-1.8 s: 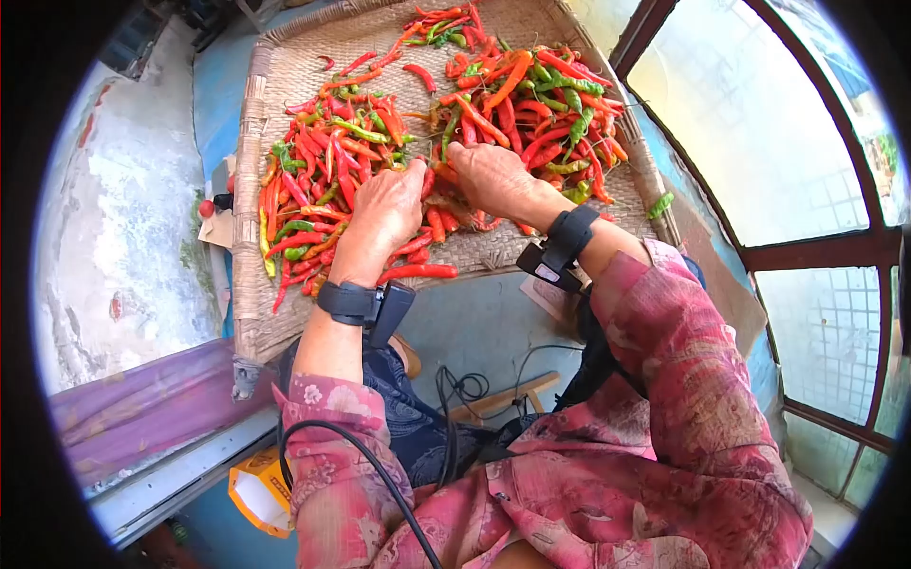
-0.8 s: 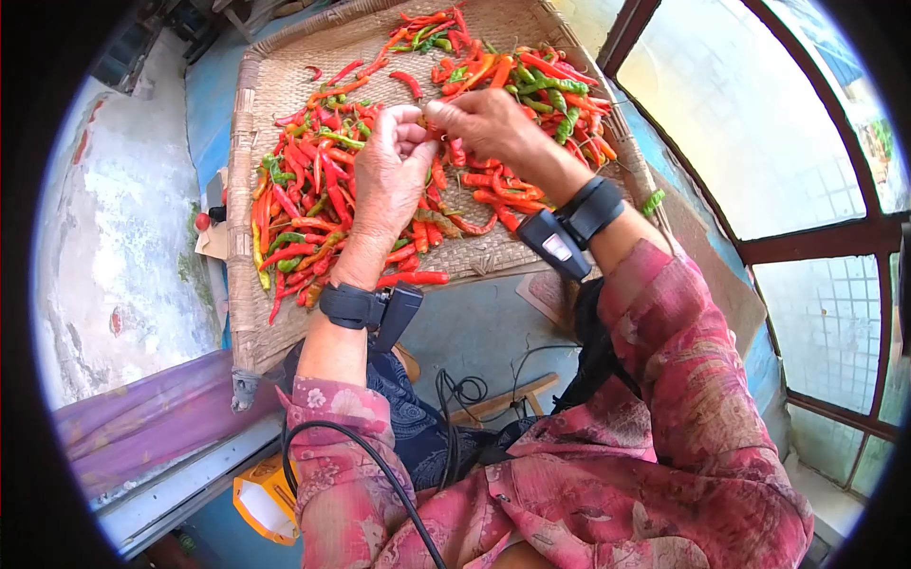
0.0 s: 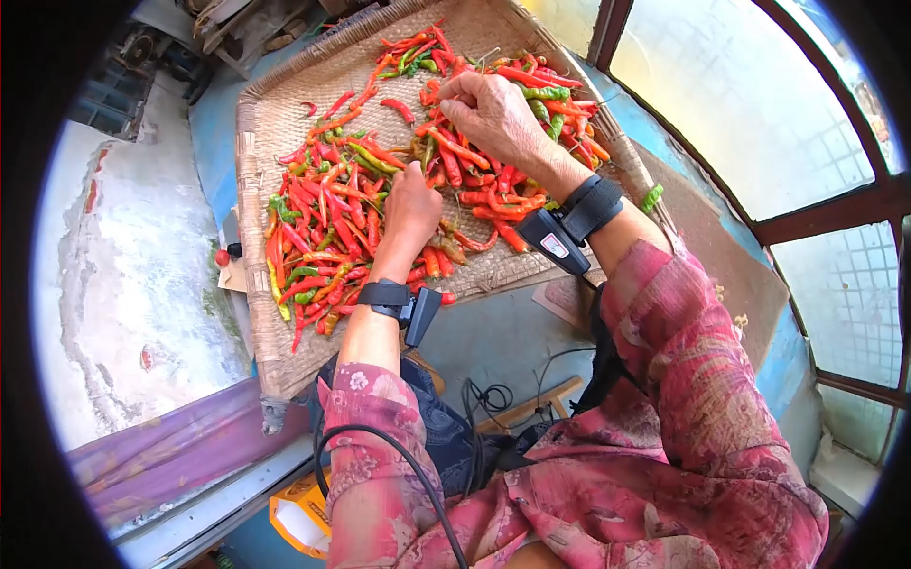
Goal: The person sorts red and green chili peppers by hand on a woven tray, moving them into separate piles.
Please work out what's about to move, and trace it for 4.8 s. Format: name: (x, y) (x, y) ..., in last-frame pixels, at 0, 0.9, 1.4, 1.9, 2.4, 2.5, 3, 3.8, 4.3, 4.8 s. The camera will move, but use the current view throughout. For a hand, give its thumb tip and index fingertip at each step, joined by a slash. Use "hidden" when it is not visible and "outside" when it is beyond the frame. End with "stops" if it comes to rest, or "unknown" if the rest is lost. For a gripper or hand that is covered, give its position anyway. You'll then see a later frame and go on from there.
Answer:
wrinkled green chili: hidden (360, 175) (398, 155) (455, 106) stops
slender red chili: hidden hidden hidden (369, 218) (346, 218) (350, 213) (357, 213) (357, 184) hidden hidden
yellow-green chili: hidden hidden hidden (362, 184) (362, 184) (362, 184) (409, 162) (425, 103) stops
left hand: (426, 191)/(410, 163) (376, 178)/(384, 167) (411, 189)/(413, 186) (358, 168)/(364, 161) (327, 166)/(339, 172) (331, 165)/(345, 170) (339, 165)/(355, 157) (359, 164)/(366, 154) (387, 147)/(416, 141) (416, 197)/(411, 190)
right hand: (449, 103)/(450, 102) (453, 79)/(467, 80) (444, 141)/(443, 132) (403, 215)/(399, 197) (426, 111)/(437, 122) (454, 78)/(470, 69) (421, 187)/(435, 176) (416, 172)/(416, 166) (401, 183)/(410, 182) (469, 90)/(480, 86)

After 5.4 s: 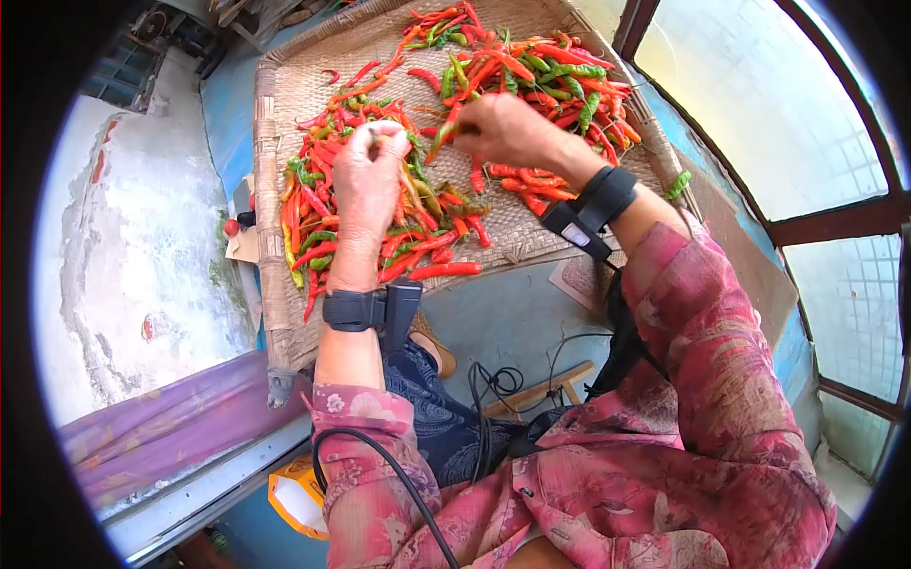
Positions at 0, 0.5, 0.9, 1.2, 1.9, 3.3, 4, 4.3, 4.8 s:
brownish orange chili: hidden (449, 151) (516, 48) hidden hidden hidden hidden hidden hidden
broad red chili: hidden hidden hidden hidden hidden hidden (433, 126) (526, 114) (516, 133)
thin orange-red chili: hidden hidden hidden hidden hidden hidden hidden (417, 156) (432, 134)
curved olive green chili: hidden hidden hidden hidden hidden (405, 179) (432, 201) (426, 194) (435, 197)
long curved red chili: hidden hidden hidden hidden hidden (379, 209) (408, 221) (390, 218) (395, 216)
left hand: (400, 135)/(399, 135) (425, 128)/(420, 122) (481, 270)/(483, 192) (468, 281)/(491, 219) (458, 226)/(474, 211) (379, 142)/(368, 136) (420, 140)/(414, 135) (388, 141)/(382, 135) (403, 138)/(397, 126)
right hand: (461, 139)/(463, 130) (450, 128)/(456, 115) (521, 55)/(522, 33) (486, 117)/(487, 109) (481, 186)/(481, 181) (487, 81)/(493, 88) (451, 84)/(457, 107) (506, 64)/(538, 49) (449, 135)/(446, 133)

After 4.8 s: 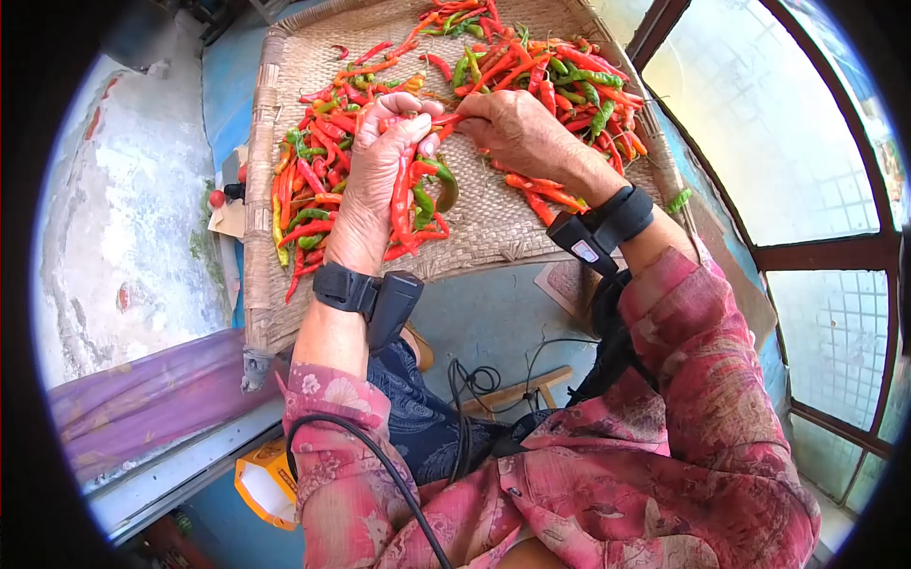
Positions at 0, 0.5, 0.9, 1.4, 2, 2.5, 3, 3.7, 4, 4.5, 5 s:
thin orange-red chili: (446, 119) (517, 67) (515, 77) (515, 77) (515, 77) (515, 77) hidden hidden hidden hidden hidden
curved olive green chili: (446, 184) (420, 171) (441, 139) (522, 144) stops
long bright green chili: (423, 203) (404, 198) (420, 194) (419, 177) (541, 67) (547, 127) stops
long curved red chili: (400, 199) (374, 192) (392, 190) (390, 181) (404, 170) (422, 152) (534, 74) (518, 97) stops
left hand: (419, 118)/(415, 105) (381, 114)/(372, 101) (398, 109)/(389, 98) (389, 104)/(382, 96) (376, 97)/(371, 95) (370, 91)/(392, 94) (364, 96)/(392, 99) (383, 93)/(379, 81) (491, 128)/(497, 129) (410, 141)/(390, 98) (384, 148)/(390, 136)
right hand: (464, 123)/(461, 121) (539, 63)/(545, 42) (459, 148)/(464, 140) (425, 205)/(430, 188) (543, 74)/(557, 64) (435, 187)/(448, 191) (534, 79)/(553, 60) (523, 89)/(531, 81) (476, 125)/(494, 122) (554, 64)/(576, 31) (512, 102)/(522, 100)

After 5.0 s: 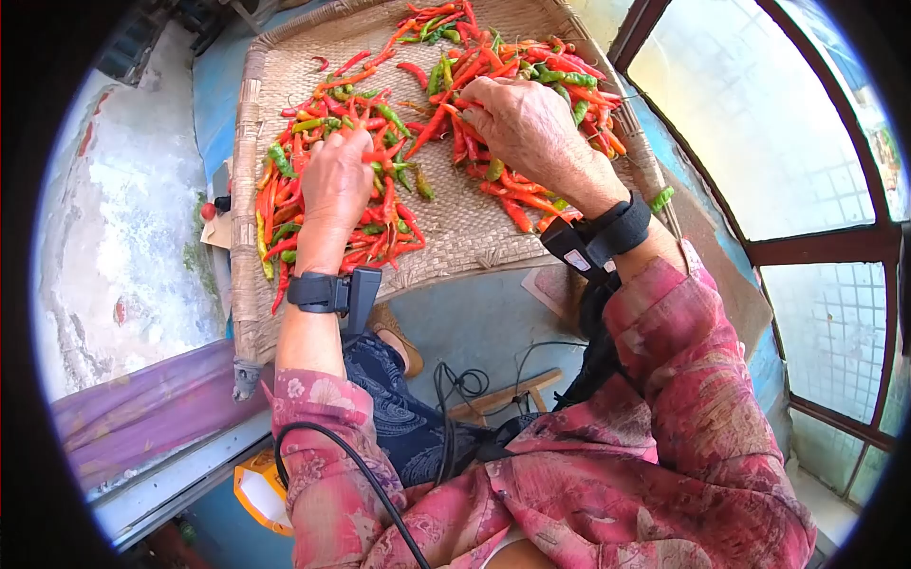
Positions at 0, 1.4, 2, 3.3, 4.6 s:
long orange chili: hidden (349, 121) (451, 63) hidden hidden
thick red chili: hidden (352, 184) (351, 178) (392, 213) (387, 182)
left hand: (357, 162)/(362, 149) (333, 113)/(323, 101) (329, 100)/(328, 91) (431, 133)/(434, 100) (334, 108)/(342, 95)
right hand: (476, 109)/(487, 106) (504, 59)/(527, 48) (477, 104)/(492, 99) (408, 131)/(423, 127) (491, 46)/(504, 3)

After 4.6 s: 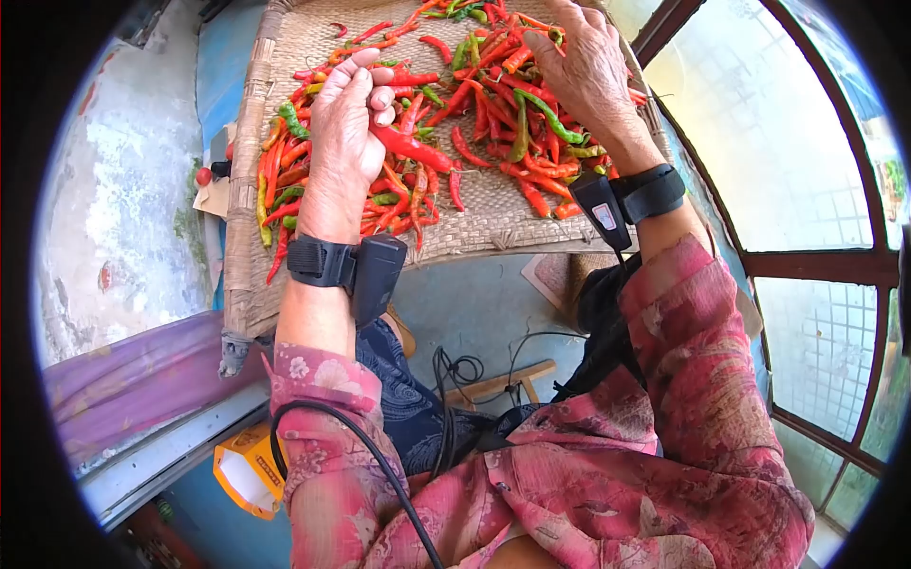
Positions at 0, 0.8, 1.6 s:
thick red chili: (413, 148) (574, 46) (569, 49)
small red chili: (467, 149) hidden (459, 130)
left hand: (363, 66)/(373, 54) (451, 179)/(475, 145) (463, 134)/(457, 112)
right hand: (540, 25)/outside (545, 37)/(564, 14) (470, 144)/(469, 128)

